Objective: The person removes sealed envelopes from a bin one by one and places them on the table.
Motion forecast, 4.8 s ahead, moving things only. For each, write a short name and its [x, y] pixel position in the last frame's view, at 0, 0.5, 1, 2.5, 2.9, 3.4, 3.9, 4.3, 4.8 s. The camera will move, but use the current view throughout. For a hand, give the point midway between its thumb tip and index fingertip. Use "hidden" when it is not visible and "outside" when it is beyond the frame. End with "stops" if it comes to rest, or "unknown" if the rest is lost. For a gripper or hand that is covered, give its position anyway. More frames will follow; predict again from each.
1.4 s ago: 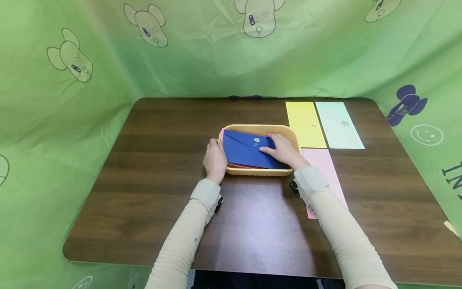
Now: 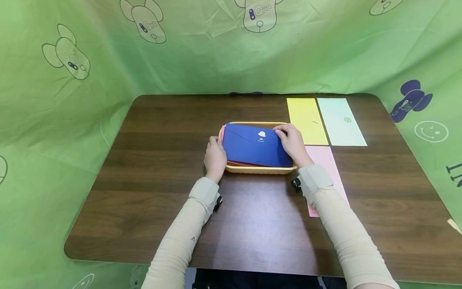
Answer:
dark blue envelope: [258, 146] [261, 143] [261, 140] hidden [370, 181] [364, 183] [361, 182] stops

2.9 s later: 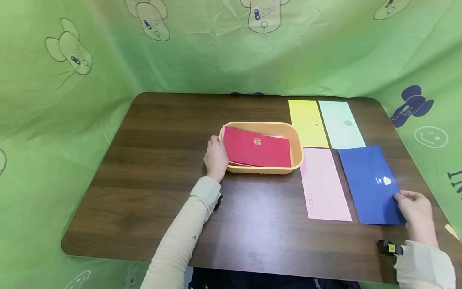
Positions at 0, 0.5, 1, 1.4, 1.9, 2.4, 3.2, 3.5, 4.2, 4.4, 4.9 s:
dark blue envelope: [372, 184] [364, 185] [362, 185] [363, 185] [366, 191] stops
right hand: [407, 195] [398, 197] [394, 197] [393, 197] [394, 188] [344, 148] [279, 143] [276, 145] [275, 146] [277, 144] [283, 137]

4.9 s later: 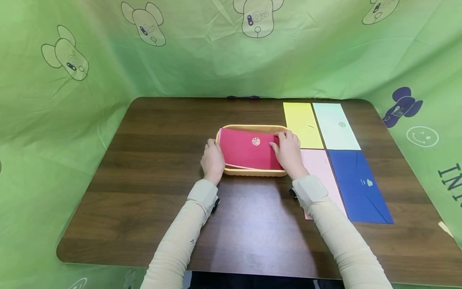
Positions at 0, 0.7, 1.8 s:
red envelope: [253, 150] [256, 146] [317, 111]
right hand: [278, 138] [285, 135] [346, 124]

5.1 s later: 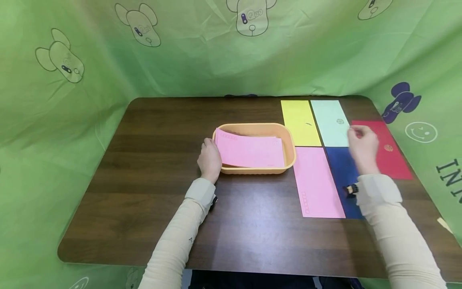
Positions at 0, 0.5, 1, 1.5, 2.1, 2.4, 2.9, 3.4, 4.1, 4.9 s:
pink envelope: [249, 151] [249, 151] [249, 151] [250, 151] [247, 151] [244, 148] [230, 136] [202, 113] [194, 126] [199, 126]
left hand: [216, 141] [216, 142] [216, 142] [224, 146] [218, 145] [216, 138] [203, 126] [180, 128] [196, 142] [205, 147]
right hand: [358, 128] [298, 145] [298, 149] stops

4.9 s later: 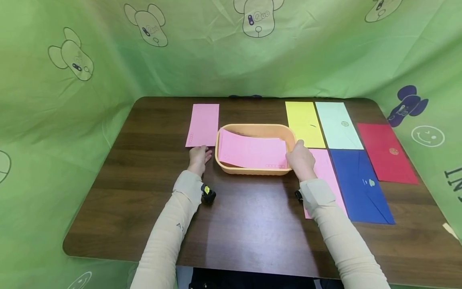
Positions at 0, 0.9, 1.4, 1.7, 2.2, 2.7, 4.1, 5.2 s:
pink envelope: [253, 151] [253, 151] [253, 151] [253, 151] [252, 152] [247, 150] [176, 116] [169, 126]
left hand: [209, 146] [204, 145] [225, 137] [231, 144] [226, 142] [218, 138] [168, 139] [169, 146]

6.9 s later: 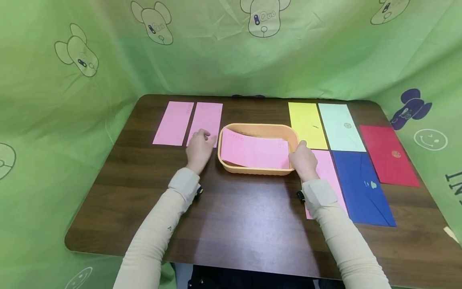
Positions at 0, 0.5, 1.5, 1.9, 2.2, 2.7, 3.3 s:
pink envelope: [255, 151] [255, 151] [253, 147] [252, 146] [253, 145] [255, 143] [253, 140]
left hand: [216, 135] [228, 148] [224, 142] [224, 137] [225, 137] [226, 138] [221, 137]

